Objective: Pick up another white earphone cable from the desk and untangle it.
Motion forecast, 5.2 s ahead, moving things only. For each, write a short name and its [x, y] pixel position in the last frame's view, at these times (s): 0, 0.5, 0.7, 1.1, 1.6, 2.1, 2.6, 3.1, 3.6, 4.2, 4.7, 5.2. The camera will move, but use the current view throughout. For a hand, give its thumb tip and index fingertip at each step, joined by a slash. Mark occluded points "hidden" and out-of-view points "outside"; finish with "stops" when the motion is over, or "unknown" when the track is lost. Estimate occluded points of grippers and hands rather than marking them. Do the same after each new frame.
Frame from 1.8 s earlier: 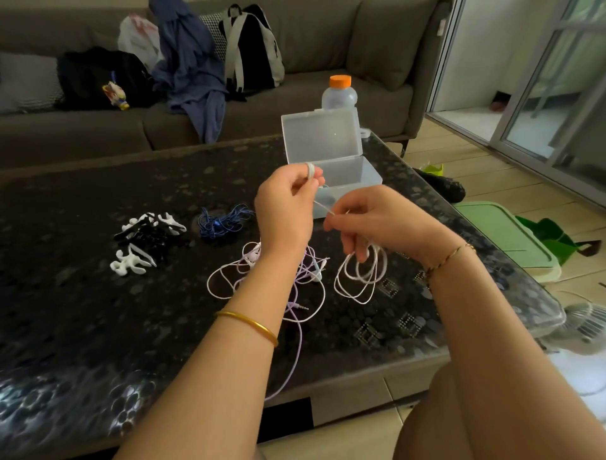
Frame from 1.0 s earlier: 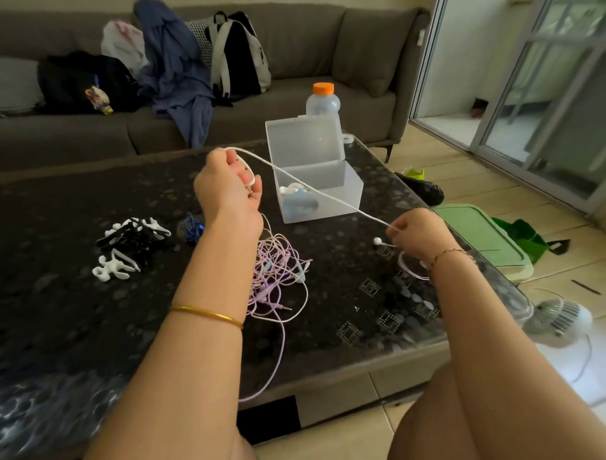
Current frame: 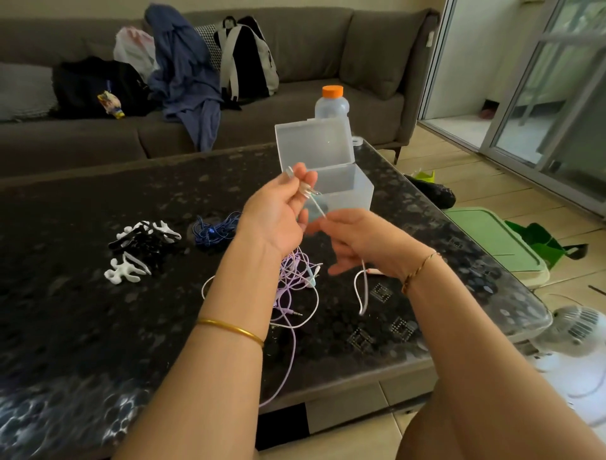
white earphone cable: [324, 214] [354, 206] [321, 206] [353, 213] [328, 207] [351, 205] [316, 198] [322, 206] [326, 204] [317, 208] [307, 195] [307, 208]
left hand: [298, 178]/[307, 166] [331, 189]/[349, 210] [306, 173]/[321, 167] [334, 197]/[350, 208] [311, 186]/[332, 191] [338, 200]/[354, 211] [304, 186]/[319, 184] [317, 192]/[333, 195] [319, 188]/[331, 203] [314, 189]/[326, 186] [301, 194]/[320, 184] [300, 209]/[317, 212]
right hand: [315, 222]/[303, 233] [361, 186]/[352, 198] [328, 224]/[324, 243] [358, 188]/[355, 201] [321, 219]/[325, 238] [368, 182]/[362, 186] [328, 218]/[333, 232] [344, 197]/[338, 202] [339, 209]/[334, 224] [332, 207]/[328, 218] [316, 217]/[319, 230] [305, 207]/[304, 200]

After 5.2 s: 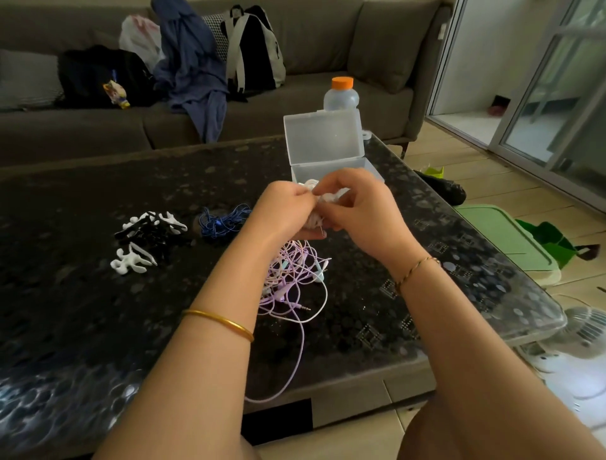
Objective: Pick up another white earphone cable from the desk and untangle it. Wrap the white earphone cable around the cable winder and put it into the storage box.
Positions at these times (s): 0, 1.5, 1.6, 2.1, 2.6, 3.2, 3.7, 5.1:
white earphone cable: [318, 201] [189, 241] [187, 246] [168, 256] [168, 262] [175, 262] [180, 258] [206, 204]
white cable winder: [128, 261] hidden hidden hidden [128, 262] [132, 302] [137, 293] [172, 233]
left hand: [311, 201]/[328, 205] [181, 248]/[187, 242] [180, 247]/[184, 239] [160, 248]/[160, 245] [128, 266]/[126, 249] [136, 290]/[126, 284] [141, 289]/[139, 285] [189, 212]/[200, 207]
right hand: [317, 199]/[315, 192] [180, 234]/[181, 229] [176, 240]/[177, 235] [163, 245]/[161, 241] [164, 248]/[160, 246] [168, 250]/[166, 247] [173, 247]/[173, 243] [206, 185]/[202, 180]

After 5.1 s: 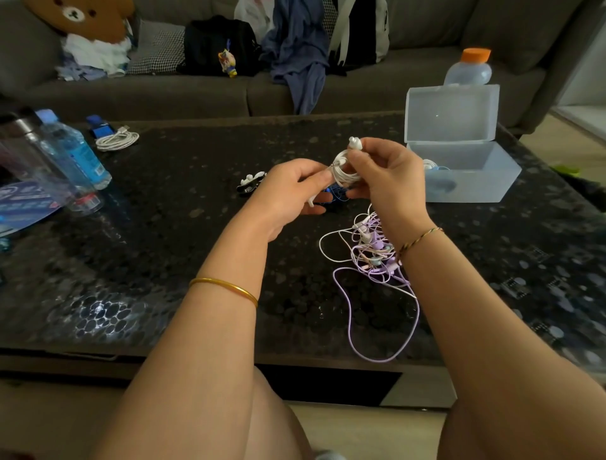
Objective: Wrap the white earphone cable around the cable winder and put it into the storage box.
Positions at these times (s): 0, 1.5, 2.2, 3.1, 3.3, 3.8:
white cable winder: [322, 187] [324, 193] [340, 167] [339, 166] [335, 168] [347, 172]
left hand: [327, 172]/[336, 168] [337, 180]/[347, 168] [341, 171]/[346, 161] [346, 178]/[351, 166] [334, 178]/[346, 161] [360, 180]/[351, 157]
right hand: [351, 147]/[349, 141] [342, 161]/[335, 163] [351, 162]/[351, 161] [349, 158]/[351, 153] [346, 158]/[347, 157] [355, 165]/[353, 165]

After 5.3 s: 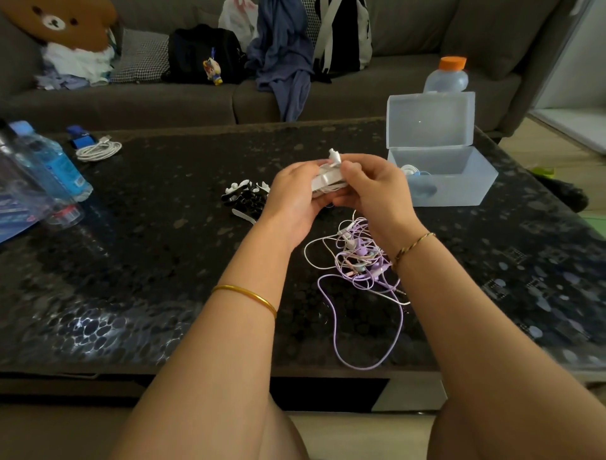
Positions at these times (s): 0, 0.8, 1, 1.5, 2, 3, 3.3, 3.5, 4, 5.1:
white earphone cable: [329, 177] [330, 177] [333, 180] [356, 180] [394, 179] [413, 179] [416, 176] [415, 175] [423, 181] [404, 164]
white cable winder: [328, 178] [332, 173] [333, 174] [354, 173] [390, 177] [411, 174] [411, 172] [408, 171] [417, 175] [402, 161]
left hand: [324, 170]/[332, 163] [310, 157]/[313, 156] [311, 157]/[314, 157] [334, 155]/[333, 161] [378, 166]/[385, 165] [405, 170]/[398, 156] [407, 168]/[395, 158] [401, 171]/[397, 169] [399, 170]/[401, 160] [398, 164]/[393, 149]
right hand: [345, 162]/[334, 157] [345, 164]/[346, 160] [347, 166]/[348, 165] [366, 166]/[361, 167] [408, 167]/[408, 163] [426, 166]/[423, 165] [429, 163]/[430, 160] [430, 168]/[430, 164] [434, 179]/[439, 167] [416, 158]/[418, 158]

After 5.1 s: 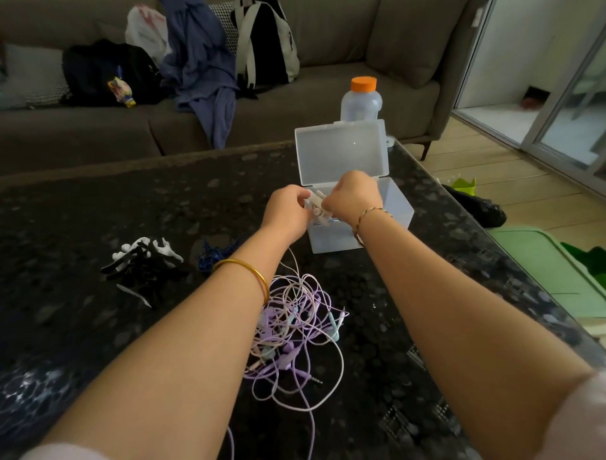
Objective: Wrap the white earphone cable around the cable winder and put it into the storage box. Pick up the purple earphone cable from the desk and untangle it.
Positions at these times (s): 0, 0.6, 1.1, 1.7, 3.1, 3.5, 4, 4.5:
white earphone cable: [319, 206] [323, 211] [318, 224] stops
white cable winder: [316, 202] [322, 208] [317, 222] stops
purple earphone cable: [292, 322] [292, 322] [282, 326] [281, 324] [286, 285] [273, 260] [285, 251] [300, 256]
tangle of pastel earphone cables: [292, 332] [292, 332] [280, 337] [274, 348] [271, 352] [258, 382] [248, 428] [248, 428]
left hand: [311, 207]/[306, 188] [312, 197]/[318, 194] [273, 285]/[277, 289] [261, 267]/[264, 273] [285, 277]/[294, 266] [215, 214]/[223, 219] [219, 221]/[234, 250] [275, 262]/[277, 290]
right hand: [331, 196]/[334, 197] [323, 193]/[333, 204] [323, 300]/[308, 300] [262, 320]/[273, 325] [315, 234]/[315, 236] [341, 242]/[336, 249] [332, 268]/[331, 230] [315, 214]/[303, 254]

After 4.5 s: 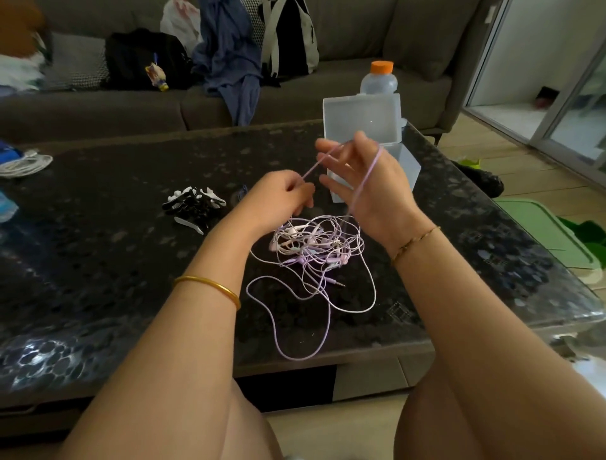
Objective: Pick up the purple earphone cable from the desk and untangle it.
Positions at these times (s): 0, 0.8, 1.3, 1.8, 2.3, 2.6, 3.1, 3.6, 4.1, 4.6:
purple earphone cable: [331, 180] [338, 199] [349, 212] [338, 216] [363, 213] [355, 225] [388, 239] [367, 246] [385, 227] [385, 224]
tangle of pastel earphone cables: [312, 248] [312, 248] [312, 248] [312, 248] [312, 248] [312, 248] [308, 260] [306, 261] [309, 261] [314, 267]
left hand: [313, 183]/[314, 202] [280, 154]/[291, 159] [318, 177]/[320, 182] [289, 160]/[302, 157] [298, 173]/[302, 174] [301, 158]/[307, 157] [344, 239]/[347, 214] [303, 238]/[314, 219] [311, 233]/[325, 213] [372, 257]/[383, 240]
right hand: [348, 137]/[341, 160] [368, 206]/[363, 189] [341, 159]/[335, 176] [309, 193]/[338, 180] [369, 156]/[356, 151] [336, 167]/[328, 183] [434, 194]/[437, 188] [385, 221]/[390, 207] [343, 268]/[350, 266] [403, 161]/[393, 157]

